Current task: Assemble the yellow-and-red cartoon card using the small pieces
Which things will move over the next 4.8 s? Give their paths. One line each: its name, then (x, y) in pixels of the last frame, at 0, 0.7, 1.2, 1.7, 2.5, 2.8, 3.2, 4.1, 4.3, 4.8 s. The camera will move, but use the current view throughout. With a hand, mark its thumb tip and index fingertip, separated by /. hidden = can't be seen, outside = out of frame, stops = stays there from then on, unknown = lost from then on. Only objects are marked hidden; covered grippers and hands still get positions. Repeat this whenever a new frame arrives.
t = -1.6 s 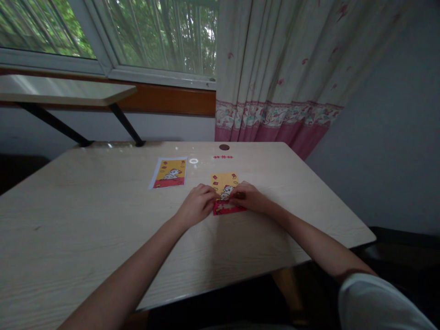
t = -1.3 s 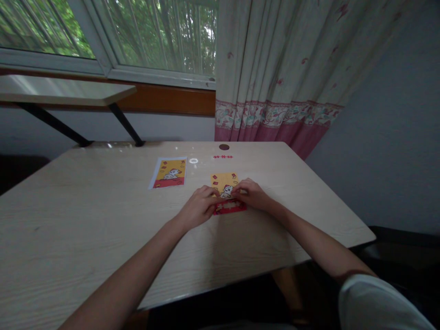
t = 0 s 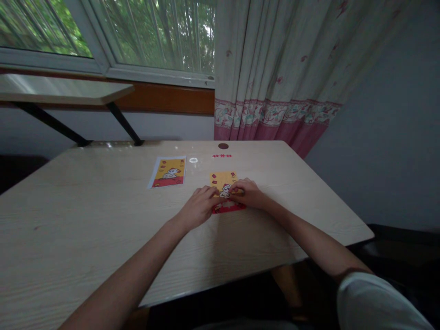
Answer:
small red puzzle piece: (215, 156) (215, 156) (216, 156) (227, 165) (226, 191) (225, 190) (225, 193) (232, 200) stops
left hand: (214, 204)/(226, 202) (212, 198)/(215, 193) (212, 199)/(215, 193) (212, 199)/(215, 193) (220, 194)/(221, 195) (217, 193)/(218, 195) (218, 195)/(219, 197) (225, 215)/(233, 205) (227, 215)/(234, 205) (229, 215)/(235, 205)
right hand: (230, 198)/(230, 192) (228, 172)/(224, 170) (217, 158)/(215, 158) (228, 167)/(226, 167) (229, 191)/(232, 190) (231, 190)/(230, 190) (232, 194)/(231, 193) (239, 203)/(240, 202) stops

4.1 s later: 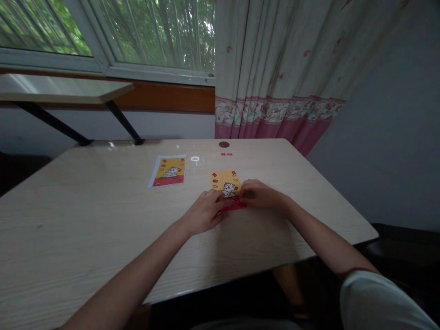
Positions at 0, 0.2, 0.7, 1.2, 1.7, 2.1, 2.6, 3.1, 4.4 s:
small red puzzle piece: (230, 154) (230, 154) (230, 154) (230, 154) (230, 154) (230, 156) (236, 177) (222, 189) (227, 201)
left hand: (226, 214)/(234, 204) (228, 214)/(235, 204) (230, 214)/(236, 203) (216, 198)/(220, 189) (213, 196)/(216, 191) (212, 196)/(216, 191) (216, 194)/(219, 191) (219, 191)/(220, 192) (207, 193)/(210, 195)
right hand: (240, 202)/(240, 200) (240, 201)/(241, 199) (241, 200)/(240, 198) (241, 200)/(239, 198) (239, 168)/(233, 167) (233, 158)/(231, 156) (238, 178)/(239, 176) (225, 194)/(222, 186) (230, 202)/(232, 200)

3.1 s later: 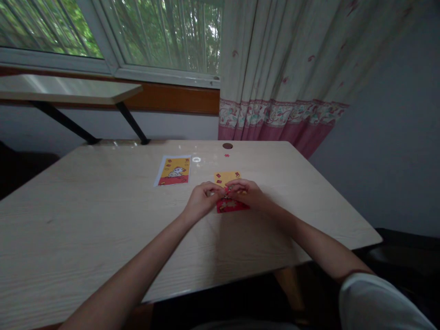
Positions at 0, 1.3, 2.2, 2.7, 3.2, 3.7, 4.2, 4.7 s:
small red puzzle piece: (227, 190) (232, 201) (225, 203) hidden hidden hidden hidden hidden
small red puzzle piece: (227, 156) (227, 156) (227, 156) (227, 156) (227, 156) (225, 156) (230, 165) (239, 185)
left hand: (223, 192)/(224, 193) (211, 193)/(214, 195) (216, 207)/(223, 208) (217, 209)/(222, 209) (214, 204)/(222, 203) (214, 203)/(223, 201) (214, 203)/(223, 201) (224, 197)/(226, 197)
right hand: (229, 194)/(226, 187) (233, 203)/(235, 201) (230, 204)/(231, 201) (230, 197)/(229, 186) (228, 157)/(228, 154) (223, 158)/(227, 157) (231, 167)/(229, 164) (239, 188)/(236, 185)

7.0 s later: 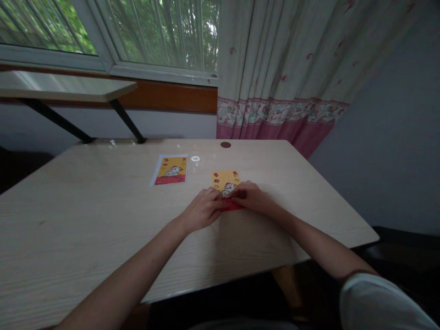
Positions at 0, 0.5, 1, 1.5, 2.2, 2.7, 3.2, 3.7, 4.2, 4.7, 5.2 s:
yellow-and-red cartoon jigsaw puzzle: (228, 189) (228, 189) (228, 189) (228, 189) (228, 189) (227, 190) (287, 188) (292, 190) stops
white-bordered cartoon reference picture: (170, 170) (170, 170) (170, 170) (170, 170) (170, 170) (170, 170) (170, 170) (171, 169) (207, 171) (269, 157) (270, 156)
left hand: (220, 209)/(230, 207) (214, 199)/(221, 191) (214, 204)/(213, 185) (215, 204)/(214, 185) (216, 203)/(214, 184) (211, 196)/(212, 185) (211, 195)/(212, 185) (169, 179)/(167, 179) (204, 189)/(207, 181) (202, 189)/(203, 181) (203, 185)/(204, 181)
right hand: (234, 199)/(233, 197) (240, 191)/(237, 183) (242, 200)/(238, 181) (236, 184)/(235, 173) (241, 178)/(236, 173) (223, 191)/(223, 182) (283, 189)/(279, 181) (285, 189)/(281, 182) (217, 177)/(217, 172) (276, 162)/(274, 160) (265, 163)/(264, 156)

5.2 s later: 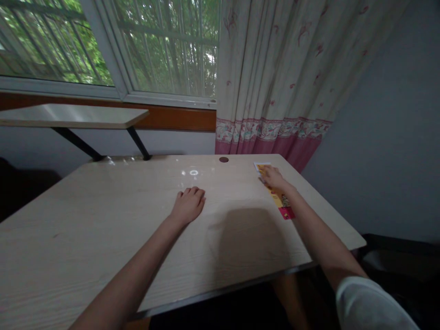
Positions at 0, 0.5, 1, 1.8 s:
left hand: (204, 198)/(204, 194) (214, 197)/(207, 186) (214, 196)/(207, 185) unknown

